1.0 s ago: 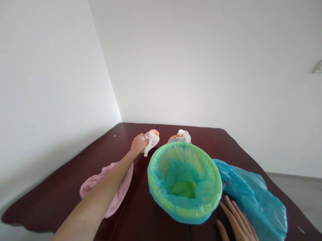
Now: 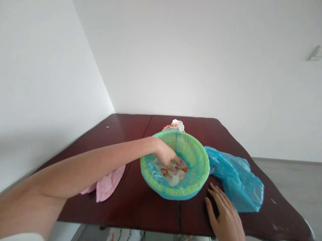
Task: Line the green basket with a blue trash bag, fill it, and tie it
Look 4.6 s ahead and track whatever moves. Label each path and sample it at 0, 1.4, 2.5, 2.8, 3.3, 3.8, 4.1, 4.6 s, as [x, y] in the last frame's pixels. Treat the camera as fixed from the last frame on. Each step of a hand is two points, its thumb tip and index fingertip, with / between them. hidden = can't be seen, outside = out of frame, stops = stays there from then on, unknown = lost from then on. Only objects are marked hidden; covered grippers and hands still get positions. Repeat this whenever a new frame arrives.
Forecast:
crumpled white and orange plastic bag: [174, 174] [168, 161] [168, 161] [168, 161] hidden hidden hidden hidden
blue drawstring trash bag: [175, 169] [168, 163] [174, 163] [175, 164] [176, 146] [170, 159] [181, 166] [176, 195]
left hand: [179, 165]/[181, 159] [169, 194]/[165, 189] [153, 178]/[160, 177] [153, 168]/[148, 165] [145, 104]/[142, 120] [102, 120]/[107, 121] [119, 129]/[110, 131] unknown
right hand: [205, 200]/[207, 189] [190, 191]/[187, 194] [177, 192]/[179, 187] [198, 165]/[198, 166] [200, 117]/[198, 121] [236, 135]/[231, 129] [304, 144]/[267, 153] [290, 180]/[257, 135]

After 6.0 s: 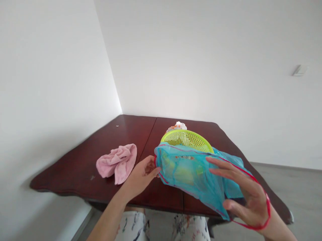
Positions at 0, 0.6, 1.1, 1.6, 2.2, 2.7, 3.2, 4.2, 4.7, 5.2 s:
blue drawstring trash bag: [194, 174] [188, 172] [190, 152] [188, 156] [186, 155] [186, 155] [196, 165] [185, 144] [206, 95] [200, 117]
left hand: [162, 167]/[158, 166] [137, 163]/[137, 168] [160, 114]/[153, 101] [231, 129]/[217, 109] [194, 112]/[200, 125] [197, 128]/[200, 124] [193, 149]/[218, 153] [171, 151]/[173, 136] [157, 156]/[162, 142] [153, 153]/[158, 147]
right hand: [221, 204]/[212, 171] [276, 221]/[253, 175] [247, 137]/[240, 116] [207, 129]/[189, 112] [209, 122]/[212, 138] [211, 132]/[198, 129] unknown

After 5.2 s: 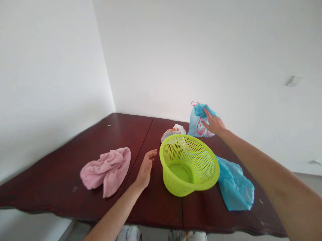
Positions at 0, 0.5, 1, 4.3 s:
blue drawstring trash bag: [201, 121] [193, 129] [194, 132] [194, 132]
blue drawstring trash bag: [235, 185] [235, 185] [235, 185] [190, 143]
left hand: [151, 160]/[156, 153] [155, 160]/[159, 157] [151, 157]/[157, 158] [143, 101]/[154, 115]
right hand: [202, 120]/[206, 108] [193, 134]/[195, 124] [195, 133]/[195, 122] [230, 141]/[226, 141]

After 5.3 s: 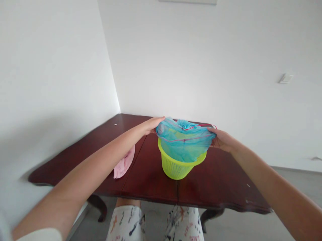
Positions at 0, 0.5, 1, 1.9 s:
blue drawstring trash bag: [184, 141] [183, 143] [181, 147] [179, 147]
right hand: [204, 129]/[205, 131] [200, 136]/[204, 139] [199, 145]/[204, 149] [204, 159]/[204, 162]

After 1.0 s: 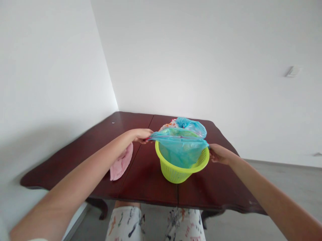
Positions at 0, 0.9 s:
right hand: [200, 145]/[206, 149] [206, 161]/[206, 164]

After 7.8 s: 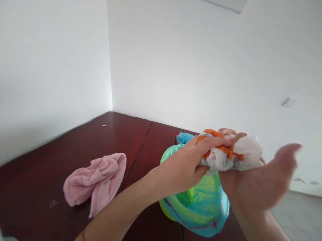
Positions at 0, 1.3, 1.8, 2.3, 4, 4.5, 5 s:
crumpled white and orange plastic bag: [229, 151] [183, 186] stops
blue drawstring trash bag: [197, 197] [193, 191] [193, 197] [190, 200] [187, 175] [187, 169] [190, 169]
green plastic basket: [193, 189] [190, 189] [190, 195] [186, 197] [184, 176] stops
left hand: [208, 166]/[235, 140] [178, 146]/[177, 145] [183, 153]/[180, 149] [188, 152]/[183, 162] [163, 138]/[164, 135] [163, 131]/[162, 120] [165, 126]/[161, 110]

